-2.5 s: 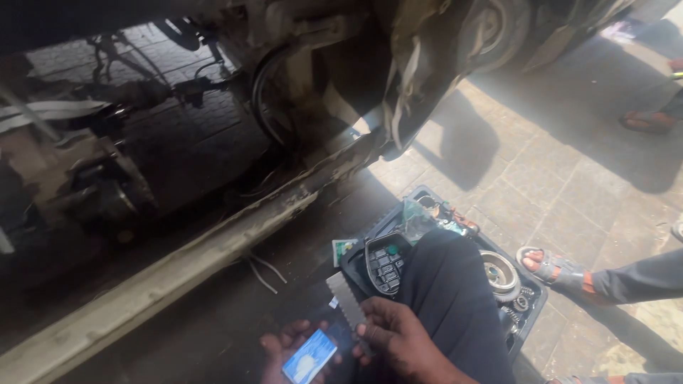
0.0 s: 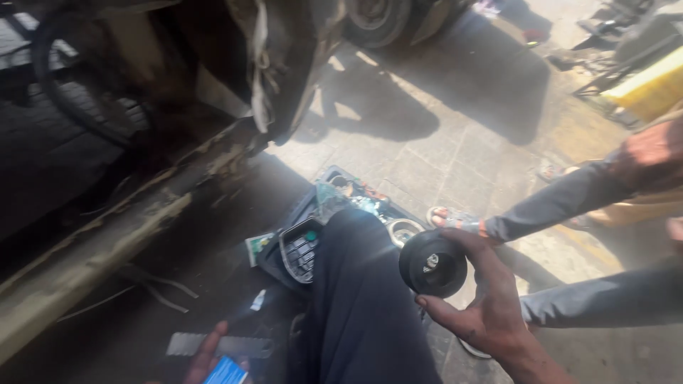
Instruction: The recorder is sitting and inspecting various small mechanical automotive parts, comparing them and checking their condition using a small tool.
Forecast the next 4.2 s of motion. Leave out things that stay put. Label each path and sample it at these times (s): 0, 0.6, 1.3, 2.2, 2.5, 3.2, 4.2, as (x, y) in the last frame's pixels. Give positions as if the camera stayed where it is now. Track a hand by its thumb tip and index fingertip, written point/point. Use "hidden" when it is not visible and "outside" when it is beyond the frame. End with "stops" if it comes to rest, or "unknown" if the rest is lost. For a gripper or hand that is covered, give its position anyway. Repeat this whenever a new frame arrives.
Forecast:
small blue and white box: (225, 374) outside outside outside outside (257, 378) (246, 383)
flat serrated metal blade: (219, 346) (228, 353) (240, 351) (243, 360) (238, 361) (242, 334) (237, 336)
round black rubber boot: (432, 263) (349, 383) (334, 364) outside outside (328, 299) (369, 268)
left hand: outside/(224, 354) outside/(227, 337) outside/(240, 336) outside/(267, 340) outside/(263, 340) (221, 367)/(249, 321) (212, 362)/(239, 324)
right hand: (423, 296)/(449, 231) outside/(344, 334) outside/(332, 326) outside outside/(283, 382) (358, 301)/(314, 274) (381, 258)/(346, 247)

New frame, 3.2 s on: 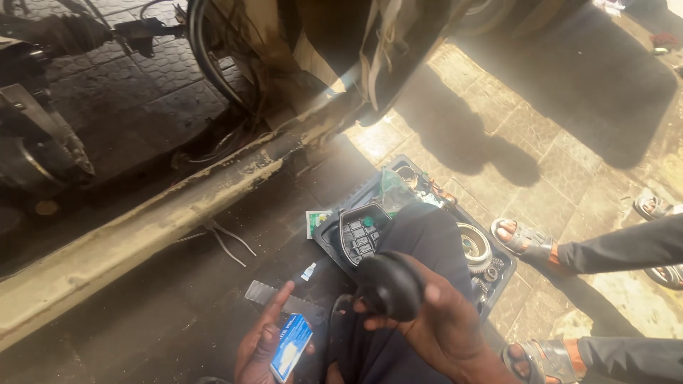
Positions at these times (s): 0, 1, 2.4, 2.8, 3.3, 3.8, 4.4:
small blue and white box: (290, 347) (278, 348) (283, 347) (284, 344) (285, 345) (305, 343) (306, 345)
round black rubber boot: (390, 286) (426, 266) (416, 261) (430, 273) (423, 290) (376, 298) (381, 298)
left hand: (264, 328)/(287, 291) (255, 321)/(277, 292) (260, 318)/(285, 291) (263, 315)/(289, 285) (262, 317)/(286, 293) (299, 327)/(296, 287) (303, 328)/(300, 288)
right hand: (426, 294)/(374, 259) (439, 259)/(407, 240) (432, 261)/(404, 252) (440, 261)/(411, 263) (445, 261)/(396, 274) (405, 276)/(375, 290) (412, 282)/(372, 285)

